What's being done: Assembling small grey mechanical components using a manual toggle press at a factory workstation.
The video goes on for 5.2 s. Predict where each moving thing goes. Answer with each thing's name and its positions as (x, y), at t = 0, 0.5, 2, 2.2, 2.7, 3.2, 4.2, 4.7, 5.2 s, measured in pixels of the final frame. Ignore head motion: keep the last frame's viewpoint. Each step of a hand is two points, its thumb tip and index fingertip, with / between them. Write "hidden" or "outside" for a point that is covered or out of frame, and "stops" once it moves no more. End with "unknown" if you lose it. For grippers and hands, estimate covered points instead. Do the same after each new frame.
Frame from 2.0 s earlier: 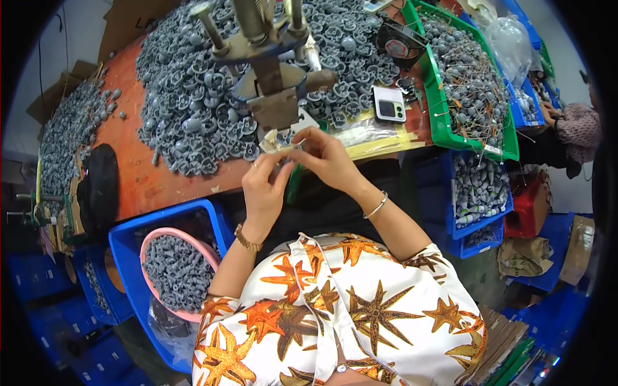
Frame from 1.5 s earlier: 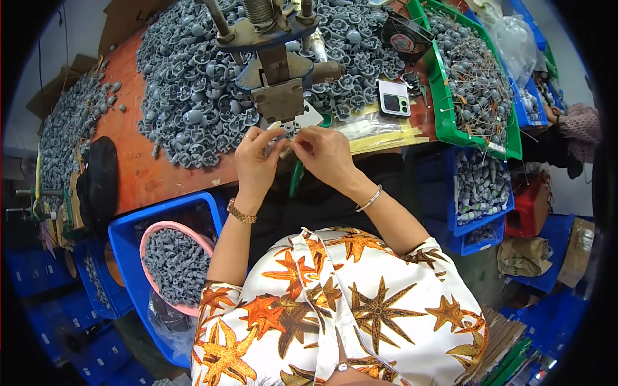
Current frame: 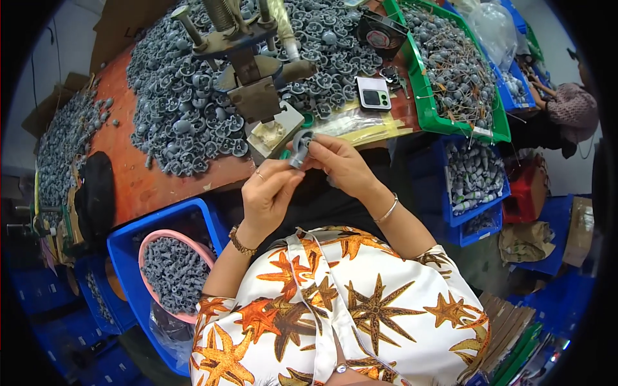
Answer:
metal rod with grey ball ends: hidden hidden hidden hidden hidden (432, 150) (275, 159) (302, 166) (285, 147)
grey plastic half shell: hidden hidden hidden (129, 137) (270, 125) (272, 131) stops
grey plastic half shell: hidden hidden hidden hidden hidden (151, 157) (259, 150) (296, 144) (273, 138)
left hand: (299, 175)/(300, 172) (287, 153)/(290, 144) (121, 137)/(119, 140) (125, 139)/(127, 133) (272, 137)/(266, 128) (160, 158)/(152, 153) (244, 149)/(254, 146) (250, 162)/(255, 143) (275, 150)/(270, 141)
right hand: (315, 141)/(298, 141) (313, 129)/(302, 144) (457, 107)/(449, 106) (470, 89)/(465, 96) (523, 25)/(517, 20) (483, 96)/(467, 101) (284, 164)/(295, 168) (293, 141)/(291, 145) (281, 139)/(281, 137)

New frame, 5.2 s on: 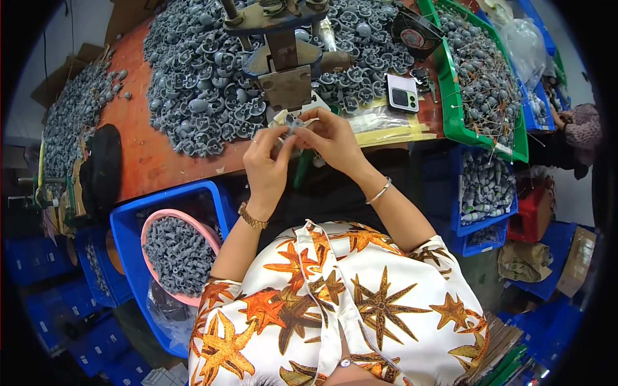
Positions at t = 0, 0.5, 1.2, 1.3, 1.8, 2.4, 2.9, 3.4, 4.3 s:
press lever with red knob: (327, 35) (327, 35) (348, 122) (326, 33) stops
left hand: (294, 140)/(290, 130) (288, 130)/(286, 121) (275, 135)/(271, 129) (286, 152)/(285, 148) (87, 133)/(90, 123) (162, 124)/(155, 121) (155, 124)/(155, 123) (172, 130)/(171, 123) (161, 129)/(160, 123)
right hand: (301, 129)/(301, 127) (328, 88)/(328, 90) (359, 109)/(377, 87) (399, 65)/(407, 51) (473, 90)/(471, 86) (555, 52)/(550, 48) (556, 49)/(549, 44) unknown

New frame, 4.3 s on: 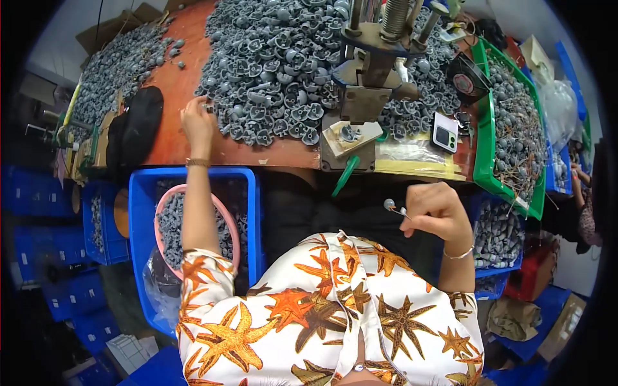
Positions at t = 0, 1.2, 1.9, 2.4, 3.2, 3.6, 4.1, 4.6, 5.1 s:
press lever with red knob: (401, 69) (401, 69) (401, 69) (401, 69) (407, 178) (405, 64) stops
metal rod with grey ball ends: (402, 211) (357, 159) (352, 162) (350, 149) (343, 140) (347, 169) hidden hidden hidden
grey plastic half shell: (350, 133) (350, 133) (350, 133) (348, 135) (346, 154) (345, 167) hidden hidden hidden
grey plastic half shell: (208, 106) (353, 157) (347, 148) (347, 134) (345, 154) (344, 167) hidden hidden hidden
left hand: (209, 106)/(209, 99) (347, 167)/(352, 154) (339, 153)/(339, 139) (339, 139)/(340, 129) (331, 138)/(333, 128) (350, 185)/(352, 194) (148, 82)/(148, 78) (202, 91)/(199, 88) (297, 126)/(296, 112)
right hand: (411, 220)/(409, 223) (358, 162)/(361, 173) (352, 147)/(354, 146) (351, 145)/(356, 128) (390, 158)/(407, 148) (513, 98)/(512, 96) (546, 120)/(544, 121) (564, 122)/(562, 123) (558, 121)/(549, 108)

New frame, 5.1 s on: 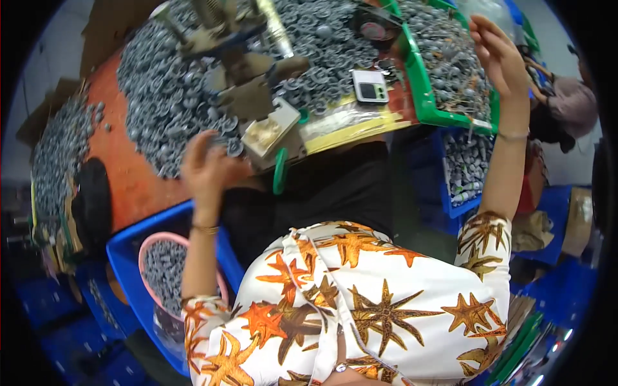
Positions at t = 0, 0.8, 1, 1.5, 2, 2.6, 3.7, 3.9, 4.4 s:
press lever with red knob: (277, 29) (277, 29) (277, 29) (277, 29) (277, 29) (277, 29) (277, 29) (277, 29) (330, 149)
metal rod with grey ball ends: hidden (305, 169) (301, 156) (280, 166) (266, 158) (296, 172) (278, 152) (281, 149) (273, 151)
grey plastic half shell: (218, 147) (260, 134) (260, 134) (260, 134) (260, 134) (260, 134) (262, 133) (263, 129) hidden
grey plastic half shell: hidden hidden hidden (135, 168) (240, 154) (284, 153) (260, 132) (262, 129) hidden
left hand: (215, 148)/(210, 135) (131, 153)/(127, 150) (137, 154)/(134, 153) (139, 175)/(135, 169) (240, 161)/(225, 140) (240, 167)/(233, 152) (260, 144)/(255, 134) (261, 142)/(255, 133) (250, 145)/(249, 138)
right hand: (484, 25)/(468, 15) (321, 175)/(316, 180) (316, 168)/(306, 169) (295, 168)/(291, 165) (281, 162)/(289, 165) (287, 140)/(287, 148) (290, 100)/(292, 102) (293, 42)/(285, 45) (292, 141)/(313, 123)

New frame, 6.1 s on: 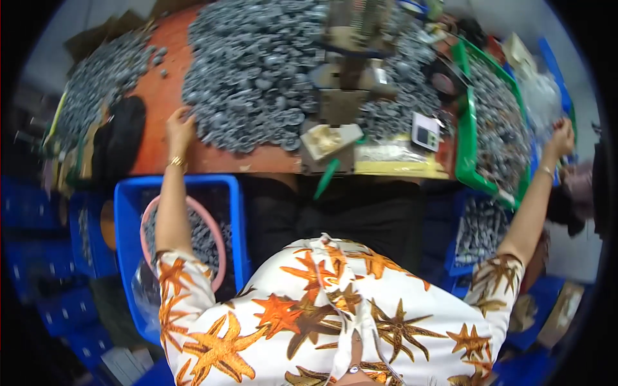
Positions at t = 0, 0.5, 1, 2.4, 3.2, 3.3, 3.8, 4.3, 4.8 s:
press lever with red knob: (379, 72) (379, 72) (379, 72) (379, 72) (379, 72) (379, 72) (379, 72) (377, 22) (371, 68)
metal rod with grey ball ends: hidden hidden (440, 179) (311, 166) (328, 163) (328, 168) (329, 155) stops
grey plastic half shell: hidden hidden hidden (304, 154) (322, 161) (320, 160) (322, 135) (317, 136) (319, 140)
left hand: (194, 115)/(190, 109) (267, 136)/(265, 122) (297, 138)/(293, 124) (300, 161)/(300, 138) (307, 161)/(301, 145) (320, 169)/(317, 153) (313, 144)/(312, 136) (310, 144)/(309, 136) (315, 170)/(315, 173)
right hand: (563, 117)/(559, 116) (559, 96)/(555, 90) (477, 152)/(462, 152) (315, 166)/(317, 185) (331, 156)/(334, 155) (325, 157)/(326, 154) (332, 143)/(336, 129) (370, 45)/(371, 32) (454, 100)/(457, 94)

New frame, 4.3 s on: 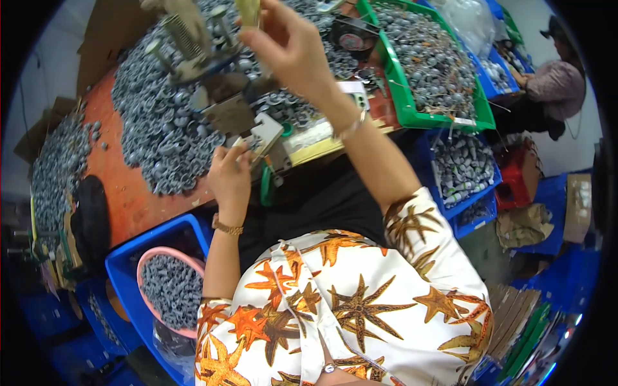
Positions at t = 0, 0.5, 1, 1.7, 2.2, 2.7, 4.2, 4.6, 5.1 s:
press lever with red knob: (250, 17) (264, 63) stops
metal rod with grey ball ends: hidden hidden hidden hidden (283, 154) (279, 183) (272, 163) (256, 163) (262, 161)
grey plastic half shell: hidden hidden hidden hidden hidden hidden (172, 118) (218, 151) (248, 160)
left hand: (249, 154)/(245, 147) (260, 178)/(262, 180) (75, 179)/(78, 174) (136, 161)/(131, 155) (259, 152)/(250, 152) (177, 133)/(173, 127) (178, 133)/(171, 124) (219, 157)/(212, 140) (253, 167)/(252, 148)
right hand: (252, 42)/(251, 29) (370, 56)/(372, 48) (467, 75)/(467, 78) (470, 42)/(460, 44) (314, 188)/(320, 195) (308, 185)/(314, 195) (283, 170)/(280, 174) (269, 168)/(278, 174) (265, 164)/(270, 168)

